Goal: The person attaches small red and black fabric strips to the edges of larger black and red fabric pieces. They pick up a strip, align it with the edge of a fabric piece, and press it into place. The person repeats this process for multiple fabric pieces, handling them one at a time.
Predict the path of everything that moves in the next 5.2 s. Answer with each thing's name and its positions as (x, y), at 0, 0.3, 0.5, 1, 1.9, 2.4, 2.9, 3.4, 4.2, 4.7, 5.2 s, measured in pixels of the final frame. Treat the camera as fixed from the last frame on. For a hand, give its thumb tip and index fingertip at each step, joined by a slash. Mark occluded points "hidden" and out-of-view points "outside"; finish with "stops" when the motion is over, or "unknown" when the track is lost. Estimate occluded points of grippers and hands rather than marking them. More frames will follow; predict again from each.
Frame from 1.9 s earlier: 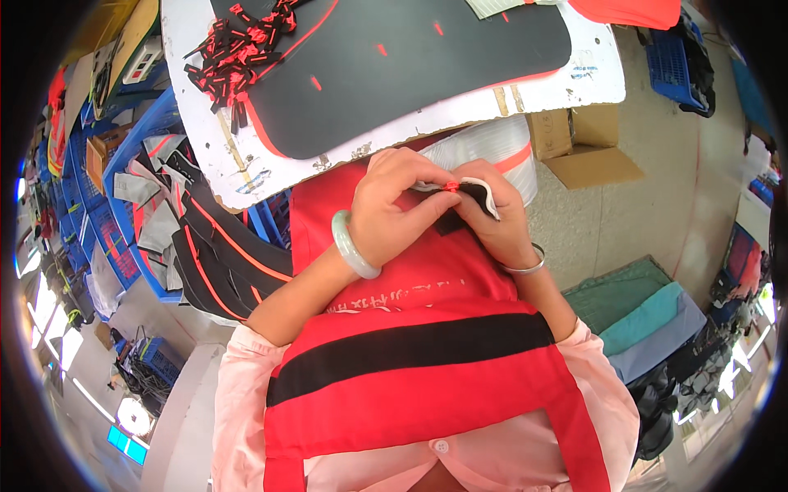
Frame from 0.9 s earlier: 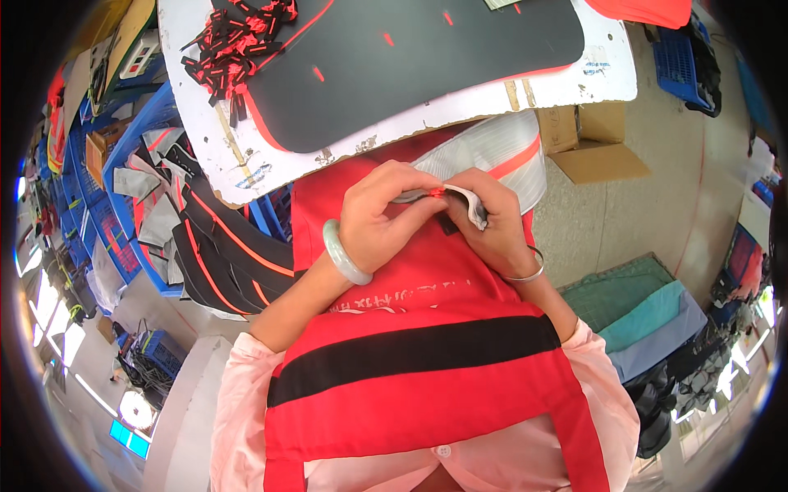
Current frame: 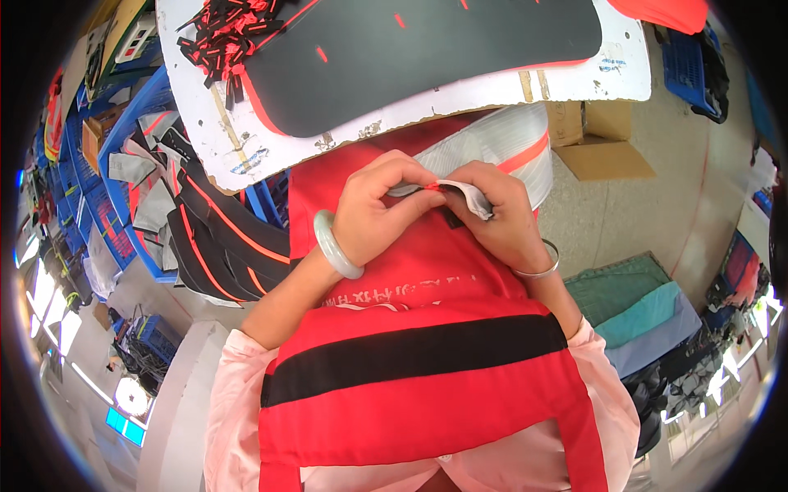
black fabric panel with red zipper and silver backing: (490, 154) (502, 142) (495, 140) (509, 100) (449, 121) (240, 244) (201, 295) (227, 243) (193, 248) stops
black fabric panel with red zipper and silver backing: hidden hidden hidden hidden hidden outside outside outside hidden (458, 61) (491, 180)
small red and black zipper pull: (430, 187) (446, 174) (445, 157) (471, 121) (431, 157) (166, 301) hidden hidden hidden hidden hidden
left hand: (432, 200)/(433, 186) (434, 182)/(444, 162) (431, 148)/(438, 134) (457, 120)/(456, 110) (347, 161)/(346, 130) (162, 338)/(149, 269) (183, 308)/(183, 293) (221, 263)/(210, 263) (190, 194)/(186, 182) (318, 7)/outside (412, 104)/(432, 73)
right hand: (444, 197)/(445, 187) (470, 171)/(467, 153) (499, 156)/(527, 150) (477, 131)/(501, 141) (548, 159)/(599, 128) (319, 242)/(326, 217) (330, 210)/(315, 180) (386, 172)/(373, 143) unknown

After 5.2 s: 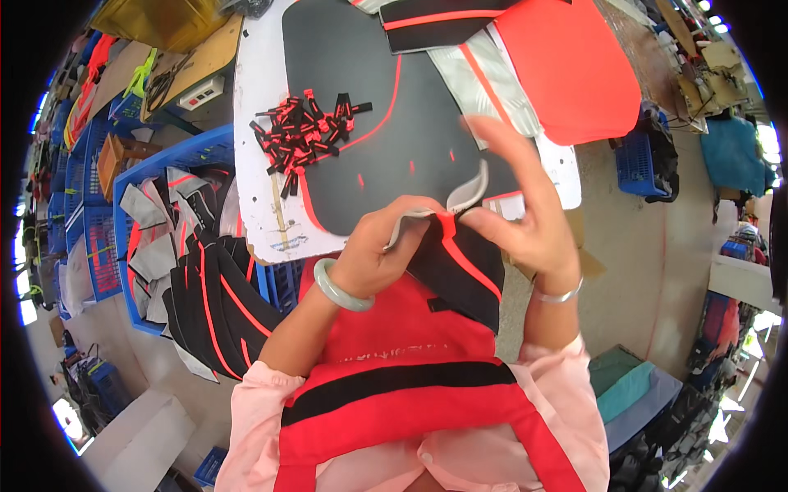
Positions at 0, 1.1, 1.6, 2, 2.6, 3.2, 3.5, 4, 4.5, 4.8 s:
black fabric panel with red zipper and silver backing: (462, 261) (441, 288) (440, 273) (416, 264) (417, 263) (421, 272) (420, 274) (424, 259) (444, 273) (444, 276)
small red and black zipper pull: hidden hidden hidden (299, 173) (364, 199) (390, 235) (393, 238) (395, 227) (417, 252) (424, 257)
left hand: (422, 221)/(434, 205) (416, 277)/(418, 271) (408, 246)/(412, 243) (301, 179)/(294, 173) (360, 207)/(359, 193) (379, 245)/(389, 226) (377, 244)/(389, 230) (389, 243)/(393, 217) (400, 256)/(419, 235) (404, 259)/(427, 237)
right hand: (471, 207)/(477, 151) (429, 271)/(434, 271) (423, 253)/(421, 237) (416, 241)/(417, 227) (405, 230)/(403, 223) (406, 242)/(410, 237) (409, 245)/(414, 240) (409, 239)/(417, 228) (439, 264)/(437, 252) (438, 263)/(439, 251)

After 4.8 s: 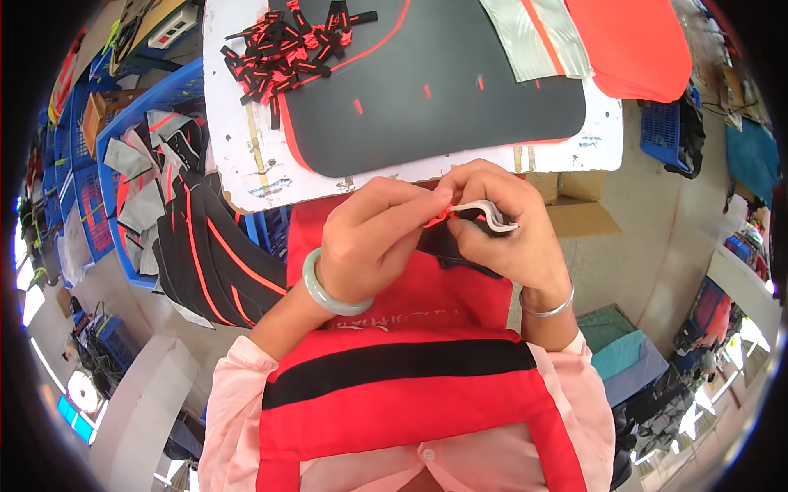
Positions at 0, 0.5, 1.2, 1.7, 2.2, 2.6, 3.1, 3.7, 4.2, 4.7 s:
black fabric panel with red zipper and silver backing: (462, 244) (480, 248) (483, 251) (486, 245) (505, 244) (512, 246) (505, 251) (477, 199) (468, 183) (468, 184)
small red and black zipper pull: (438, 216) (461, 226) (460, 238) (460, 228) (466, 226) (465, 231) (461, 233) (425, 199) (407, 203) hidden
left hand: (411, 215)/(445, 192) (429, 224)/(461, 208) (450, 253)/(458, 229) (451, 231)/(458, 215) (461, 234)/(462, 216) (460, 238)/(462, 220) (457, 238)/(459, 223) (419, 195)/(418, 185) (397, 191)/(400, 193) (392, 178)/(393, 177)
right hand: (455, 223)/(459, 209) (463, 228)/(478, 207) (455, 237)/(459, 221) (459, 226)/(461, 211) (468, 224)/(467, 210) (468, 227)/(468, 214) (466, 235)/(464, 220) (477, 194)/(497, 177) (409, 222)/(417, 201) (399, 202)/(390, 189)

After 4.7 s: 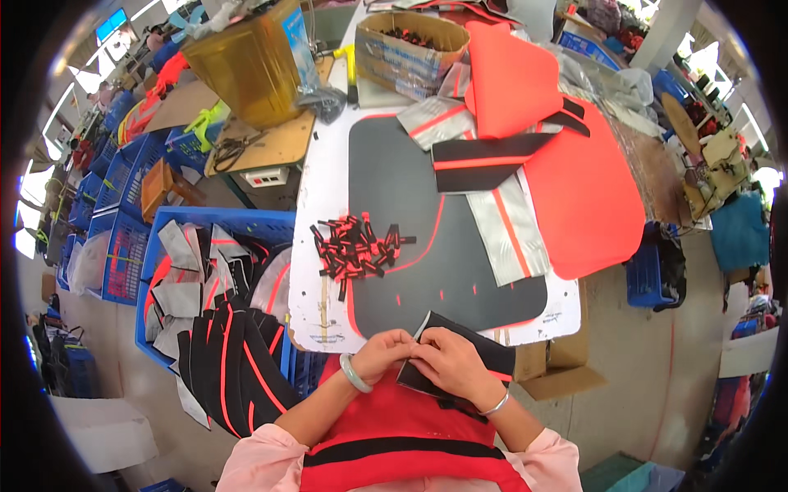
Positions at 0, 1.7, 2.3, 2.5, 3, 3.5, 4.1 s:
black fabric panel with red zipper and silver backing: (465, 359) (253, 405) (205, 362) (247, 356) (263, 350) stops
black fabric panel with red zipper and silver backing: (490, 161) (490, 161) (490, 161) (490, 161) (496, 160) (620, 263) (444, 371)
left hand: (414, 348)/(415, 348) (206, 463)/(208, 459) (185, 442)/(182, 437) (225, 468)/(234, 470) (220, 434)/(212, 441) (321, 323)/(323, 302) (400, 318)/(399, 293)
right hand: (419, 362)/(416, 353) (435, 348)/(435, 346) (423, 341)/(421, 340) (446, 293)/(446, 291) (476, 182)/(477, 167) (651, 307)/(652, 303) (500, 412)/(499, 406)

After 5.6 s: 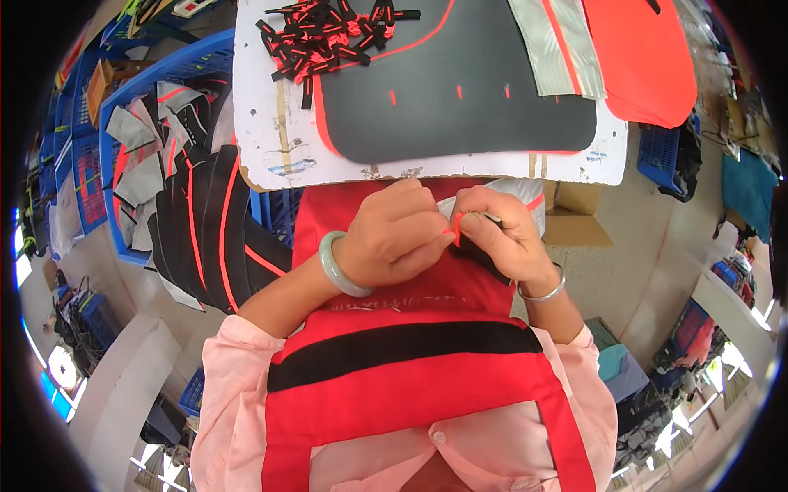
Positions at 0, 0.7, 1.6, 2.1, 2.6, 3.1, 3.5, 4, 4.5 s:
black fabric panel with red zipper and silver backing: (486, 234) (479, 166) (482, 152) (493, 210) (468, 200) (461, 205) (465, 204) (506, 199) (497, 207)
small red and black zipper pull: hidden hidden (405, 33) (410, 154) (420, 192) (410, 188) (417, 189) (442, 185) (450, 188)
left hand: (448, 235)/(437, 234) (430, 142)/(432, 137) (395, 56)/(395, 44) (398, 144)/(401, 123) (407, 197)/(422, 178) (398, 194)/(410, 163) (404, 190)/(417, 159) (429, 191)/(441, 168) (426, 191)/(449, 172)
right hand: (459, 231)/(456, 231) (464, 165)/(456, 150) (474, 144)/(469, 125) (426, 195)/(422, 169) (454, 200)/(454, 180) (451, 204)/(446, 183) (443, 204)/(447, 186) (458, 194)/(461, 179) (457, 209)/(468, 197)

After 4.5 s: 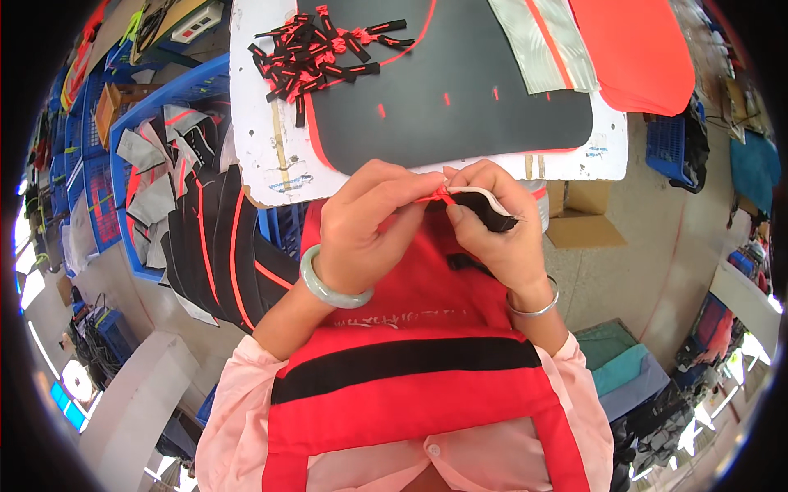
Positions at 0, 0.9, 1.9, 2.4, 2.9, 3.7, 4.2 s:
black fabric panel with red zipper and silver backing: (486, 209) (525, 249) (527, 231) (523, 234) (534, 226) (534, 223) (525, 204)
small red and black zipper pull: (437, 194) (486, 240) (493, 217) (492, 222) (503, 214) (501, 207) hidden
left hand: (415, 199)/(434, 178) (476, 263)/(492, 228) (484, 225)/(489, 209) (485, 232)/(489, 217) (495, 227)/(499, 212) (492, 219)/(495, 207) (481, 198)/(484, 192)
right hand: (449, 214)/(458, 202) (482, 242)/(482, 225) (488, 221)/(492, 206) (488, 225)/(490, 212) (494, 223)/(497, 208) (493, 216)/(494, 201) (485, 202)/(485, 186)

